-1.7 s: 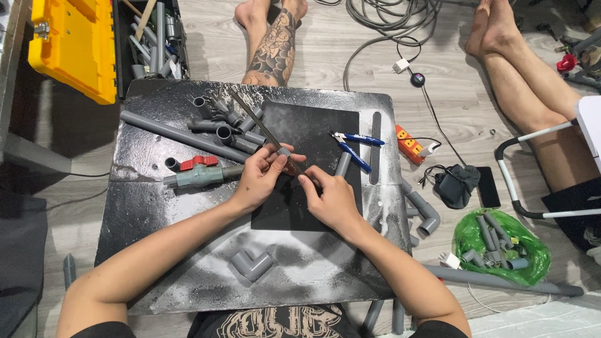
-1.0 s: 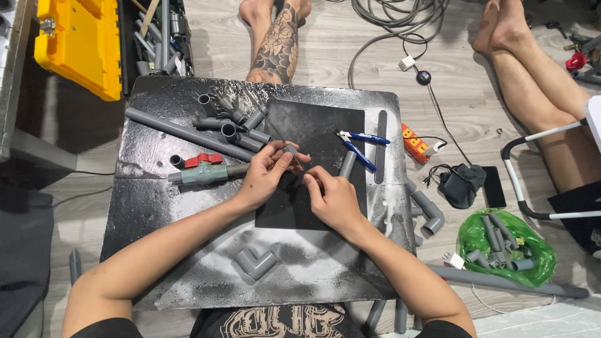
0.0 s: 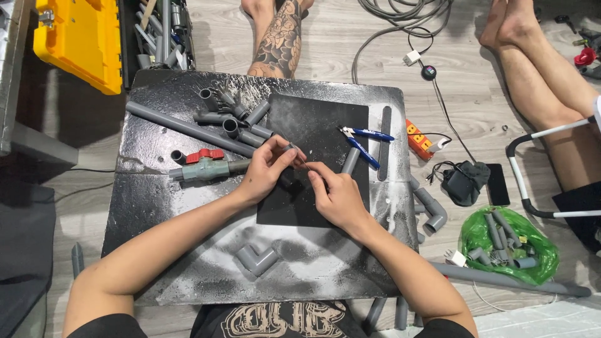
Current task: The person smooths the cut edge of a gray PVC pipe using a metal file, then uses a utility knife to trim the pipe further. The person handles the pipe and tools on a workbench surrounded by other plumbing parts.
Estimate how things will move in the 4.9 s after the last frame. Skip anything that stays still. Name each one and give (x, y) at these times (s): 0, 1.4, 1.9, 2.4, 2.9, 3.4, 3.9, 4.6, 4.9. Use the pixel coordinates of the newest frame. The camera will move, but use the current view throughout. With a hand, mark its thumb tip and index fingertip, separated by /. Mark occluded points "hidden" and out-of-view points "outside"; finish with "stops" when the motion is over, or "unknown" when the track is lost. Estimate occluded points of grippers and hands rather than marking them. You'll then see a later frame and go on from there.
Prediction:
long dark flat metal blade (file): (290, 146) (295, 155) (298, 158) (298, 159) (299, 158) (300, 159) (300, 156) (296, 117) (293, 124)
left hand: (294, 150)/(295, 152) (292, 151)/(297, 146) (292, 151)/(297, 146) (290, 150)/(300, 146) (292, 149)/(299, 150) (292, 151)/(300, 142) stops

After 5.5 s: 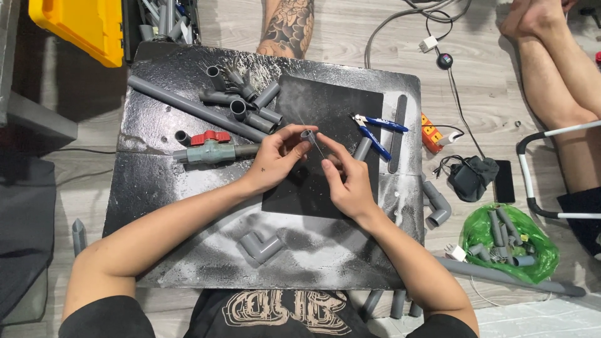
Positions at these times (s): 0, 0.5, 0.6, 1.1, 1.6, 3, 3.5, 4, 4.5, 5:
long dark flat metal blade (file): (316, 146) (309, 135) (301, 123) (301, 117) (300, 119) (313, 140) (329, 100) (340, 121) (339, 169) (345, 178)
right hand: (328, 161)/(318, 136) (329, 162)/(317, 135) (330, 161)/(317, 134) (331, 161)/(317, 135) (331, 162)/(317, 136) (330, 162)/(318, 133) (344, 161)/(333, 140) (339, 155)/(346, 156) (339, 160)/(337, 150) (340, 172)/(343, 160)

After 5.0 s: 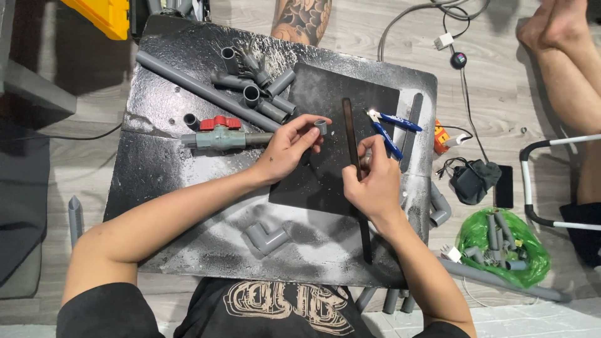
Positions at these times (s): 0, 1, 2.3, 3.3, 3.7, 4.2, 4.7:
short gray PVC pipe piece: (321, 127) (330, 134) (328, 138) (327, 136) (322, 138) (320, 141) (323, 145)
long dark flat metal blade (file): (357, 175) (356, 213) (356, 216) (356, 214) (351, 217) (347, 205) (344, 209)
left hand: (316, 128)/(330, 119) (324, 135)/(334, 128) (326, 140)/(334, 139) (326, 142)/(334, 132) (323, 145)/(326, 136) (326, 153)/(326, 147) (326, 157)/(329, 148)
right hand: (352, 168)/(357, 156) (342, 157)/(343, 164) (341, 160)/(342, 169) (341, 156)/(342, 167) (338, 158)/(338, 163) (331, 167)/(332, 152) (332, 173)/(335, 175)

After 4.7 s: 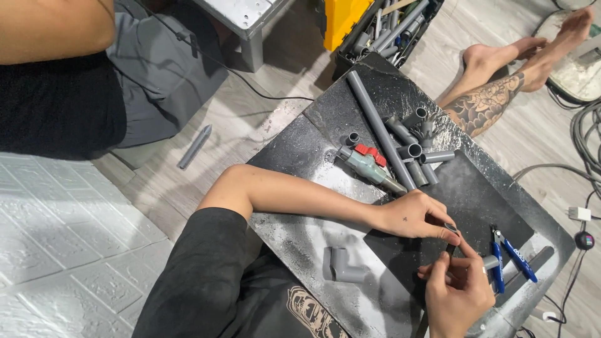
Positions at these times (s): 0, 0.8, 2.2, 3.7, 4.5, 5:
long dark flat metal blade (file): (436, 296) (437, 301) (439, 302) (447, 311) stops
left hand: (452, 242)/(452, 235) (453, 243)/(456, 237) (456, 240)/(458, 235) (460, 229)/(471, 229) (459, 228)/(465, 229) (459, 229)/(463, 229)
right hand: (444, 258)/(448, 262) (445, 256)/(451, 268) (449, 254)/(452, 266) (462, 253)/(460, 263) (460, 251)/(458, 257) (460, 248)/(457, 255)

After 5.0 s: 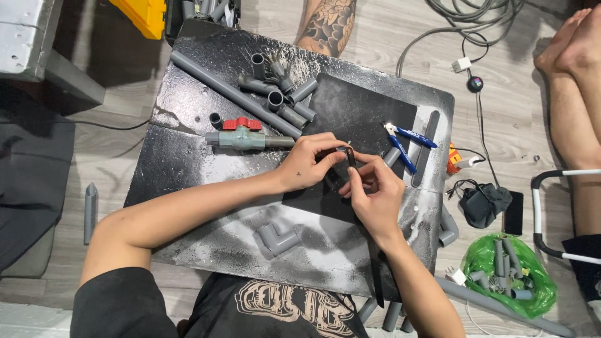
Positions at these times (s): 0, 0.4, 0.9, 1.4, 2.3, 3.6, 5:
left hand: (344, 152)/(350, 150) (343, 152)/(348, 149) (342, 159)/(352, 149) (340, 160)/(344, 150) (344, 159)/(347, 147) (341, 155)/(348, 141) (343, 157)/(350, 137)

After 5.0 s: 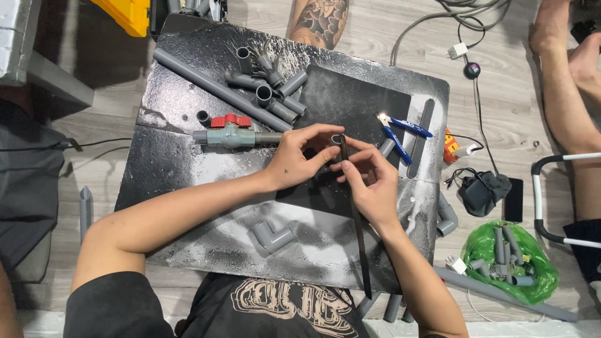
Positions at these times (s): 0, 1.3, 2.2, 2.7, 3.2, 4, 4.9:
short gray PVC pipe piece: (336, 140) (336, 144) (335, 144) (335, 143) (335, 144) (336, 145) (340, 176)
left hand: (336, 149)/(342, 128) (340, 153)/(339, 136) (337, 148)/(338, 143) (336, 146)/(337, 143) (338, 146)/(338, 144) (338, 148)/(337, 145) (330, 143)/(333, 142)
right hand: (344, 161)/(345, 161) (356, 155)/(348, 155) (347, 164)/(352, 157) (346, 164)/(352, 156) (347, 163)/(352, 156) (348, 163)/(353, 156) (356, 159)/(363, 153)

